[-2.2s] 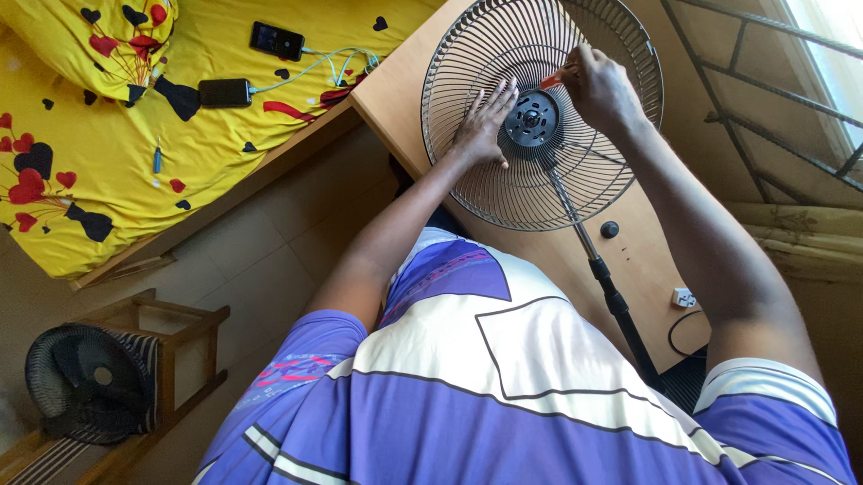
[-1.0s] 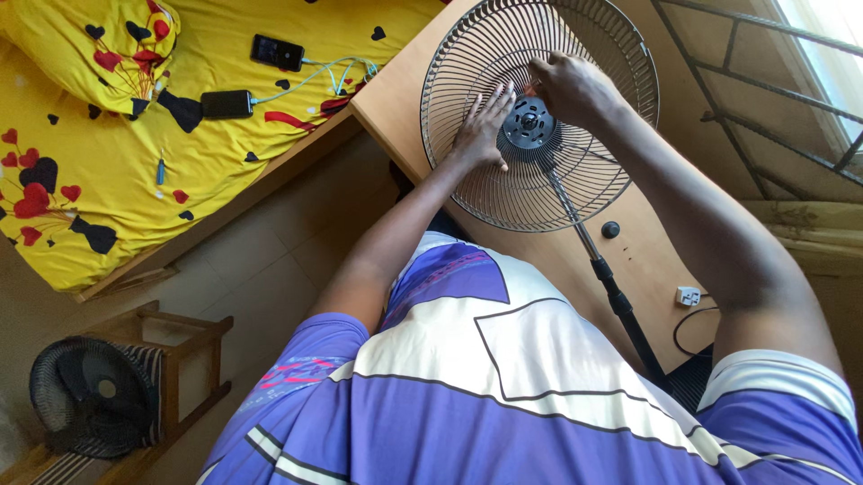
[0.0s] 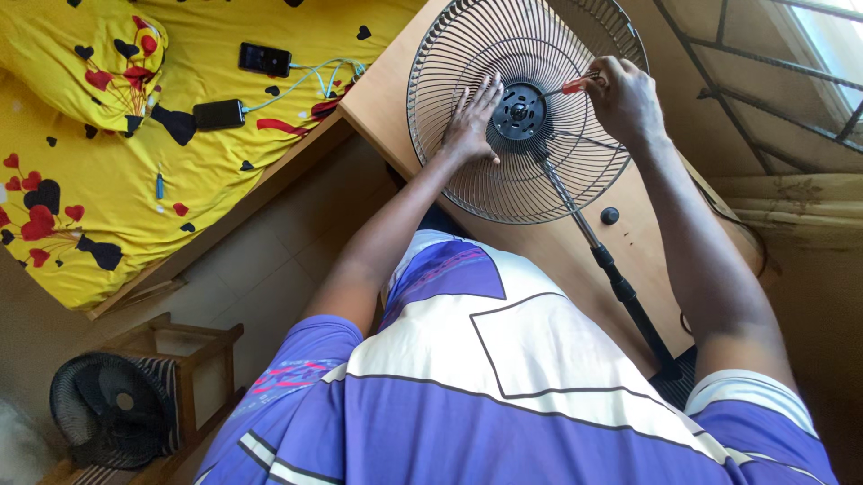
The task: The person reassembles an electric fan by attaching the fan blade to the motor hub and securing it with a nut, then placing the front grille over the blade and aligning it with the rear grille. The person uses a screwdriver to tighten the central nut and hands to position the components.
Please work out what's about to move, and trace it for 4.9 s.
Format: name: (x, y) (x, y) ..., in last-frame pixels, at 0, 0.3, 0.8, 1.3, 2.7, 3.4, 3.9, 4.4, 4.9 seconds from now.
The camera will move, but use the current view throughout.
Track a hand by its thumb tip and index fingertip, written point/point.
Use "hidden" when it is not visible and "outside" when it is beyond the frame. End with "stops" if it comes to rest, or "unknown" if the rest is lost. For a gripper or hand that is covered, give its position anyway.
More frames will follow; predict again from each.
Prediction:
red-handled screwdriver: (572, 88) (562, 87) (545, 87) (554, 91) (654, 260) (644, 245) (676, 259) stops
left hand: (498, 166)/(501, 84) (498, 167)/(501, 83) (498, 168)/(501, 86) (496, 168)/(503, 87) (505, 155)/(500, 105) (518, 155)/(503, 129) (407, 204)/(450, 183) (332, 338)/(337, 317) (263, 453)/(267, 440)
right hand: (584, 83)/(592, 66) (574, 89)/(577, 70) (535, 73)/(573, 79) (551, 95)/(563, 77) (655, 273)/(675, 267) (648, 242)/(670, 248) (532, 216)/(535, 214) (372, 311)/(372, 305) (276, 427)/(276, 425)

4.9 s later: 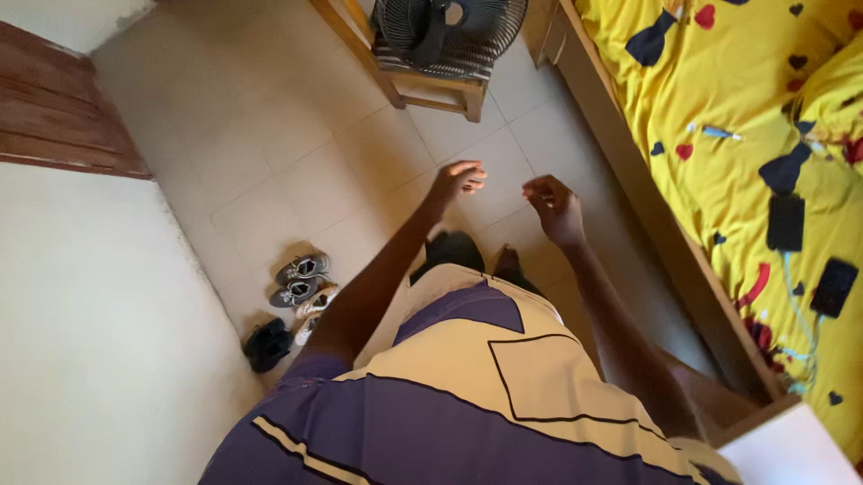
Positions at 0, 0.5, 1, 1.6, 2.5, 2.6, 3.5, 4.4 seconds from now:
black three-wing fan blade: (436, 13) (436, 13) (366, 44) (390, 14) (795, 457) outside outside outside
left hand: (475, 169)/(480, 164) (398, 125)/(385, 115) (407, 118)/(377, 97) (422, 110)/(399, 92) (639, 369)/(707, 339) (686, 397)/(756, 365) outside outside
right hand: (530, 189)/(529, 187) (459, 163)/(461, 161) (458, 157)/(459, 157) (486, 164)/(487, 164) (758, 425)/(751, 420) (771, 460)/(769, 456) outside outside

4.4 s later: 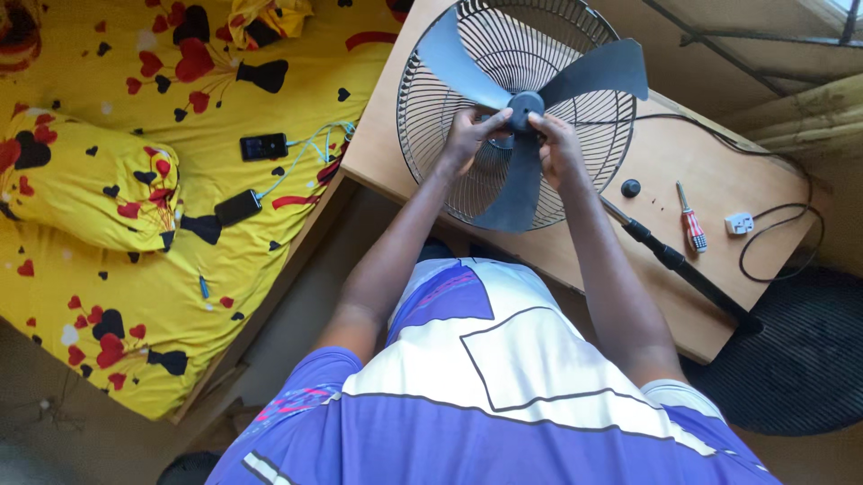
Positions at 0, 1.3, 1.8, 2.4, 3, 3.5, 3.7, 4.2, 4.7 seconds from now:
left hand: (506, 115)/(509, 110) (521, 110)/(528, 118) (519, 119)/(523, 128) (523, 110)/(524, 121) (520, 108)/(522, 117) (517, 111)/(519, 122) (518, 108)/(520, 123) (515, 115)/(511, 125) (513, 107)/(499, 123)
right hand: (536, 116)/(528, 118) (533, 124)/(538, 129) (537, 126)/(540, 132) (541, 121)/(548, 127) (538, 122)/(542, 124) (538, 118)/(541, 121) (536, 118)/(538, 123) (532, 125)/(537, 128) (532, 124)/(527, 134)

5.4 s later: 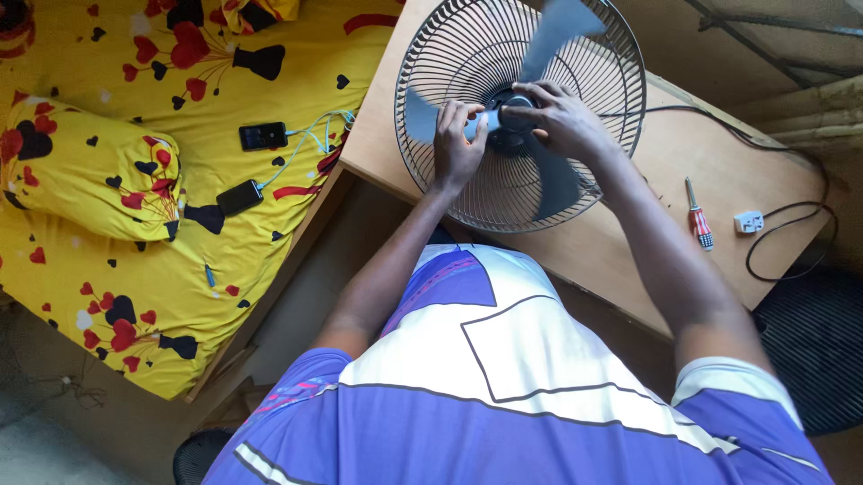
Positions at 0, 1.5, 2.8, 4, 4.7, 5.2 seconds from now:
left hand: (484, 118)/(480, 110) (499, 124)/(477, 108) (501, 115)/(504, 85) (512, 107)/(488, 92) (499, 124)/(498, 94) (501, 123)/(498, 93)
right hand: (535, 133)/(505, 105) (527, 129)/(514, 112) (531, 126)/(510, 90) (509, 138)/(518, 84) (548, 44)/(543, 80) (510, 62)/(516, 83)

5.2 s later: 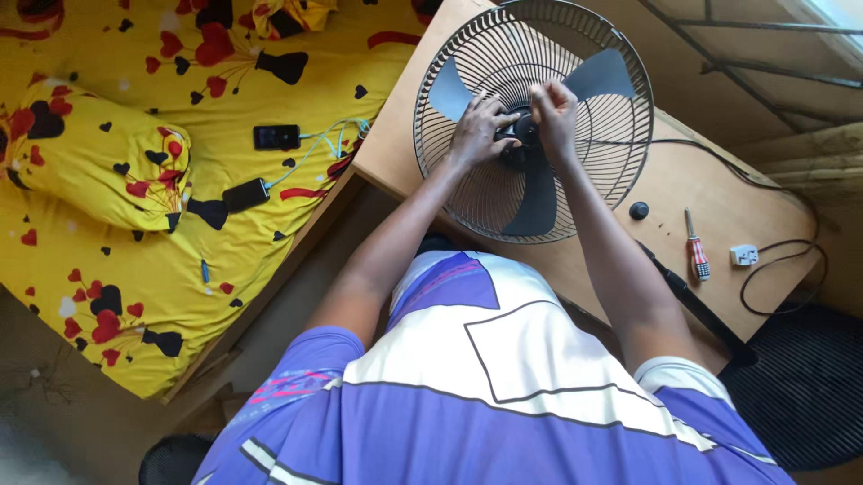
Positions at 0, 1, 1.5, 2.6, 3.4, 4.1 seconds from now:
round black blade nut: (638, 210) (638, 210) (633, 209) (528, 132) (525, 134) (535, 133)
left hand: (518, 143)/(518, 116) (523, 142)/(521, 108) (543, 151)/(541, 115) (525, 142)/(517, 88) (519, 143)/(507, 121) (523, 125)/(518, 137)
right hand: (534, 86)/(537, 106) (569, 175)/(573, 170) (634, 219)/(646, 219) (524, 143)/(528, 121) (531, 146)/(525, 125) (527, 138)/(542, 129)

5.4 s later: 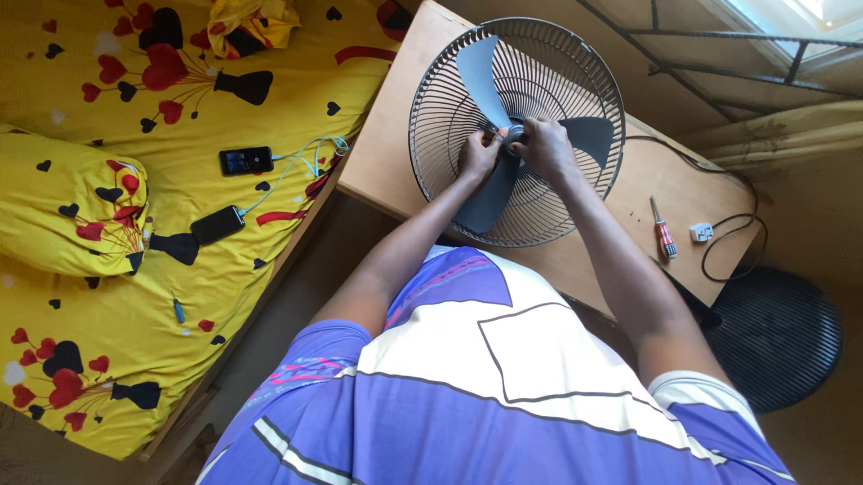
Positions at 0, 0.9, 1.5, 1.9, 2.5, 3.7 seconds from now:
right hand: (512, 147)/(526, 135) (520, 149)/(516, 126) (517, 149)/(519, 132) (515, 128)/(533, 129) (513, 147)/(519, 131) (510, 150)/(521, 123)

